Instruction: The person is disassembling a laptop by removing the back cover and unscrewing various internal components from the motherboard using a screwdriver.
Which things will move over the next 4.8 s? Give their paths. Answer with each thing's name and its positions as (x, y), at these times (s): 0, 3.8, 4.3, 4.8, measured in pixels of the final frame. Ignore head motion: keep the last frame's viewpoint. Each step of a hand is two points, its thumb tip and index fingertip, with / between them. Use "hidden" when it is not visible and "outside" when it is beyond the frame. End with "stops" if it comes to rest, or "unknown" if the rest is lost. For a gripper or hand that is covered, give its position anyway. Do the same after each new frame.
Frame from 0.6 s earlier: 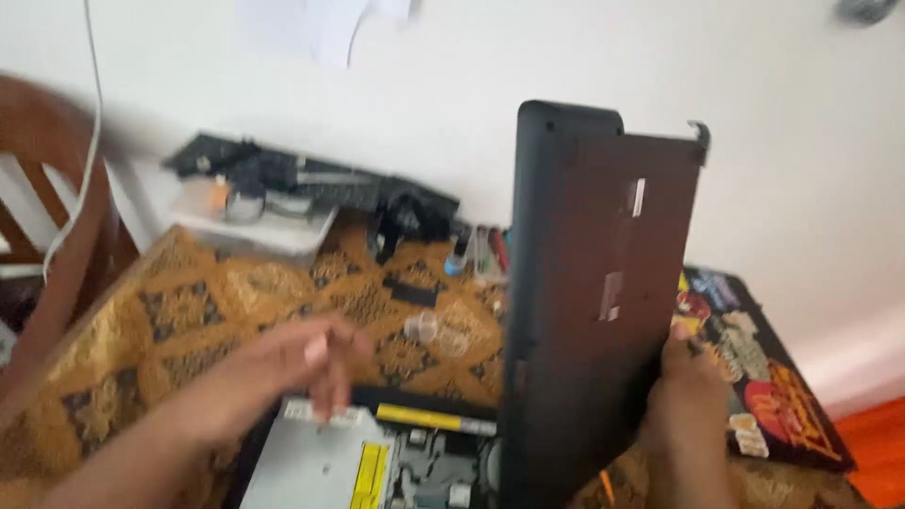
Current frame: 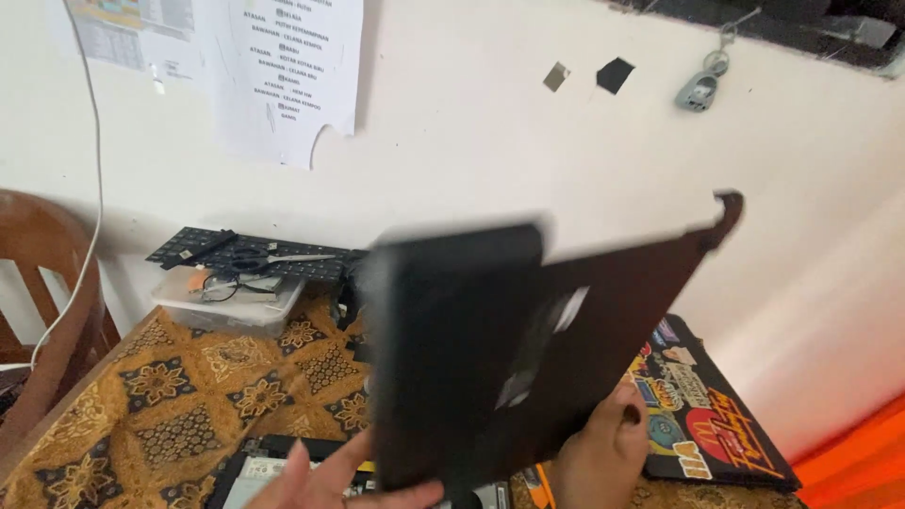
black laptop back cover: (523, 353) (135, 465) stops
white toothbrush with blue bristles: hidden hidden (611, 346) (443, 461)
right hand: (633, 382)/(591, 389) (587, 347)/(584, 350) (652, 358)/(657, 376) (507, 439)/(501, 442)

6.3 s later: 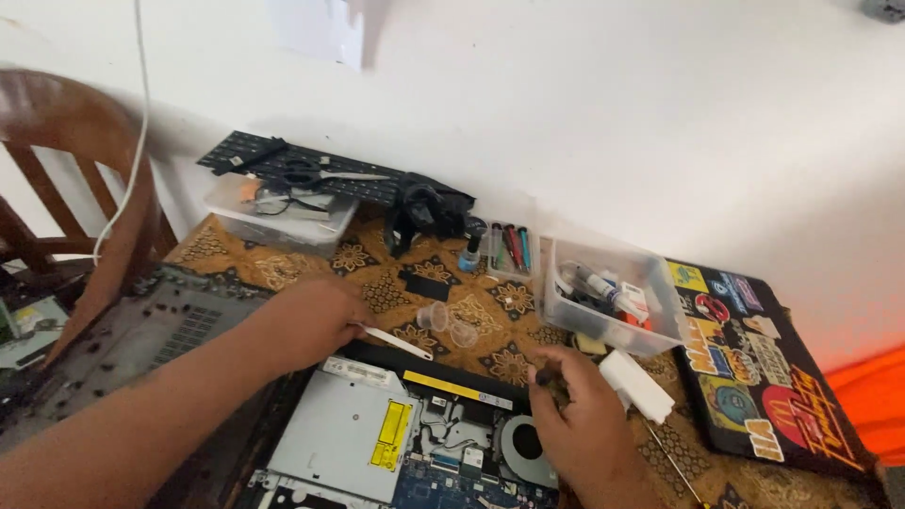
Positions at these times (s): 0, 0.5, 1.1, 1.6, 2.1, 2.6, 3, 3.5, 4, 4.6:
white toothbrush with blue bristles: (385, 336) (418, 353) (365, 324) stops
green precision screwdriver: (547, 380) (594, 375) (582, 358) (609, 343) (694, 341) (688, 341) (673, 340) (632, 363) (571, 415) (563, 412)
left hand: (359, 332)/(370, 331) (438, 372)/(432, 342) (446, 392)/(469, 368) (449, 372)/(462, 365) (445, 373)/(463, 367) (441, 371)/(459, 366) (447, 363)/(461, 365) (429, 350)/(464, 346) (427, 349)/(462, 343) (422, 335)/(449, 331)
right hand: (532, 372)/(529, 348) (573, 363)/(547, 339) (554, 361)/(557, 353) (602, 334)/(595, 337) (705, 330)/(680, 328) (678, 330)/(675, 329) (661, 329)/(656, 328) (612, 340)/(590, 332) (528, 414)/(520, 395) (531, 405)/(530, 395)

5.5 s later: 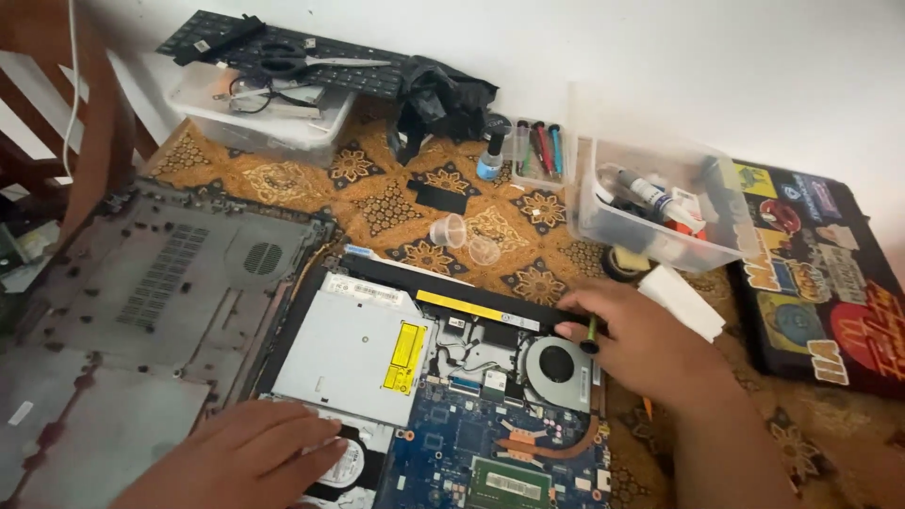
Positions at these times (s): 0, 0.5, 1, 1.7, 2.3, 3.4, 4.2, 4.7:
green precision screwdriver: (591, 329) (591, 330) (591, 329) outside hidden hidden hidden outside
left hand: outside/(342, 455) outside/(349, 465) outside/(337, 450) outside/(426, 491) outside/(481, 481) outside/(479, 483) outside/(476, 480) outside/(472, 457)
right hand: (557, 328)/(559, 328) (562, 323)/(555, 317) (561, 319)/(563, 321) (556, 491)/(549, 490) outside/(542, 491) outside/(547, 490) outside/(547, 493) (565, 494)/(559, 465)

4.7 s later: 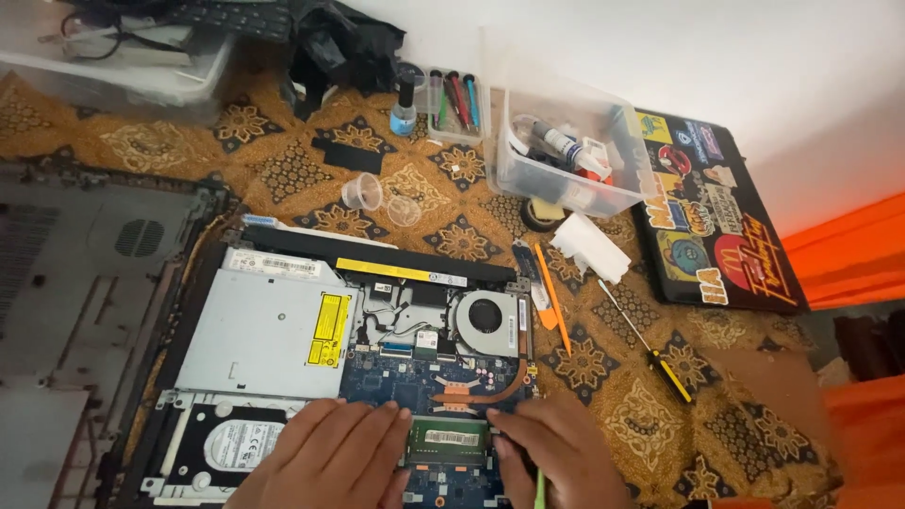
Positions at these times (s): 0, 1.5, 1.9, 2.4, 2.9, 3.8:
green precision screwdriver: (539, 488) (482, 223) (628, 282) (653, 374) (629, 370) (602, 377)
green RAM module: (448, 438) (454, 221) stops
left hand: (408, 485)/(409, 422) (418, 483)/(404, 428) (420, 483)/(405, 431) (409, 467)/(403, 430) (400, 464)/(401, 430) (398, 483)/(401, 429)
right hand: (499, 440)/(492, 414) (500, 234)/(467, 222) (584, 264)/(565, 260) (646, 365)/(634, 367) (613, 367)/(606, 360) (583, 373)/(572, 374)

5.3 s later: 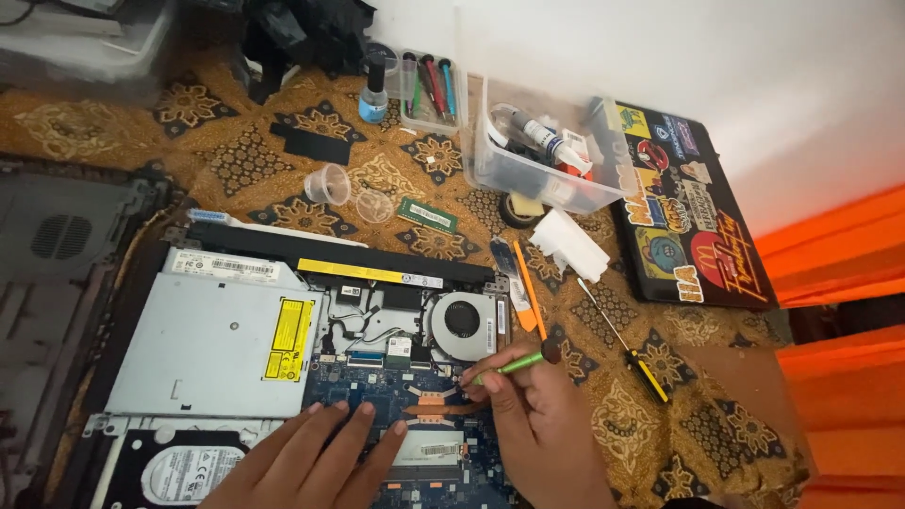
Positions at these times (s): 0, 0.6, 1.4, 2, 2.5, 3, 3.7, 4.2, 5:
green precision screwdriver: (509, 368) (485, 376) (482, 374) (484, 373) (498, 365) stops
left hand: outside/(401, 430) outside/(409, 435) (502, 401)/(479, 404) (479, 391)/(466, 404) (476, 386)/(443, 402) (480, 393)/(456, 383) (473, 396)/(462, 384) (472, 394)/(440, 402) (467, 394)/(443, 383)
right hand: (492, 366)/(472, 381) (470, 388)/(457, 373) (474, 388)/(464, 373) (474, 398)/(520, 348) (498, 375)/(511, 347) (478, 374)/(503, 343) (481, 381)/(501, 358) (495, 373)/(468, 375) (486, 376)/(479, 355)

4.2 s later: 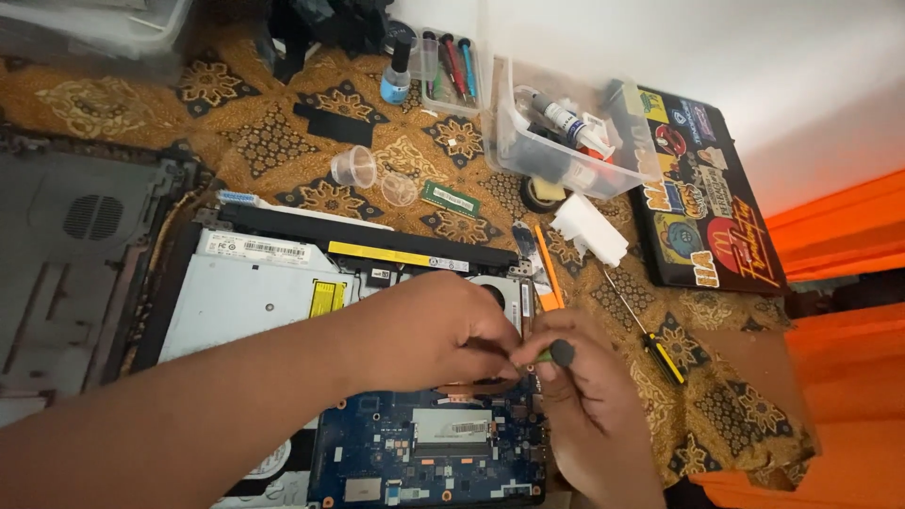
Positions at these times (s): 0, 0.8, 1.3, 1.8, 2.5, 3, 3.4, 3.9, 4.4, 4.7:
green precision screwdriver: (540, 358) (538, 352) (529, 367) (527, 366) (528, 370) (517, 381) (579, 376) (499, 345) (480, 342) (484, 345)
left hand: (513, 376)/(480, 384) (506, 376)/(481, 366) (520, 377)/(507, 382) (464, 368)/(481, 312) (476, 376)/(501, 289) (477, 379)/(502, 288) (486, 333)/(498, 281) (467, 299)/(485, 275) (467, 302)/(479, 280) (467, 296)/(476, 283)
right hand: (542, 356)/(511, 359) (528, 359)/(518, 339) (528, 365)/(533, 349) (588, 405)/(543, 365) (586, 397)/(561, 376) (568, 411)/(525, 349) (592, 400)/(597, 390) (506, 337)/(501, 337) (476, 335)/(486, 340) (482, 337)/(486, 341)

